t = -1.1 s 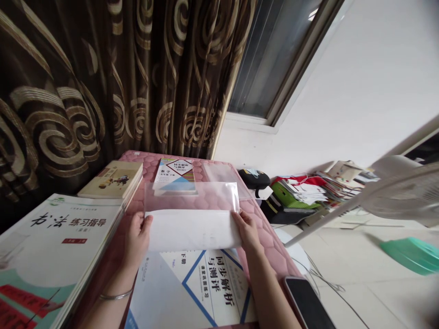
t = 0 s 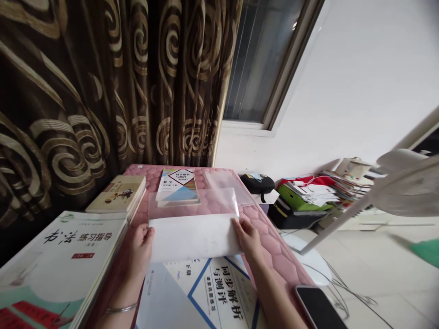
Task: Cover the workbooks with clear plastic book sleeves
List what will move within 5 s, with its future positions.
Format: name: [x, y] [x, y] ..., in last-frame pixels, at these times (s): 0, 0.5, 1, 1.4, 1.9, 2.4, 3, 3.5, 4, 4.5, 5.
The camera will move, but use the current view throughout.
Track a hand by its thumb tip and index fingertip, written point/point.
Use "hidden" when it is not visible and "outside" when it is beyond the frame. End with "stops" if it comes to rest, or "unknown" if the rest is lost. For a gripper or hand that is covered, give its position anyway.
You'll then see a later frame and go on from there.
left hand: [154, 228]/[150, 228] [155, 229]/[153, 233] stops

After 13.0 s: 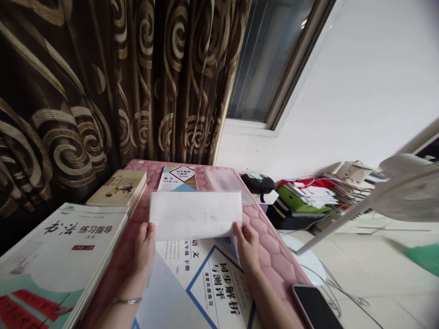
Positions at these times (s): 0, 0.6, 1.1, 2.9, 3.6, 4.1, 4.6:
blue and white Chinese workbook: [195, 265] [195, 265] [196, 265] [196, 263] [196, 261] [194, 288] [196, 281]
clear plastic book sleeve: [195, 203] [196, 203] [198, 202] [197, 203] [195, 198] [192, 226] [194, 217]
left hand: [156, 224]/[154, 228] [155, 223]/[155, 226] [157, 222]/[157, 226] [155, 219]/[152, 218] [195, 321]/[200, 300] [184, 305]/[186, 295] [154, 224]/[153, 215]
right hand: [235, 224]/[233, 229] [235, 224]/[233, 227] [236, 224]/[233, 226] [235, 220]/[232, 218] [231, 208]/[233, 214] [224, 226]/[226, 231] [226, 224]/[226, 227]

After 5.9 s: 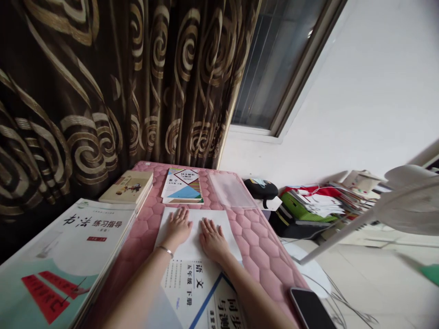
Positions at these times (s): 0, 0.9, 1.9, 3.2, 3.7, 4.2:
left hand: [192, 222]/[191, 211] [171, 218]/[168, 208] [187, 221]/[185, 210] [166, 239]/[167, 231] stops
right hand: [201, 233]/[201, 221] [211, 219]/[216, 210] [208, 218]/[213, 210] [164, 214]/[171, 212] [164, 207]/[172, 208] [163, 213]/[171, 214]

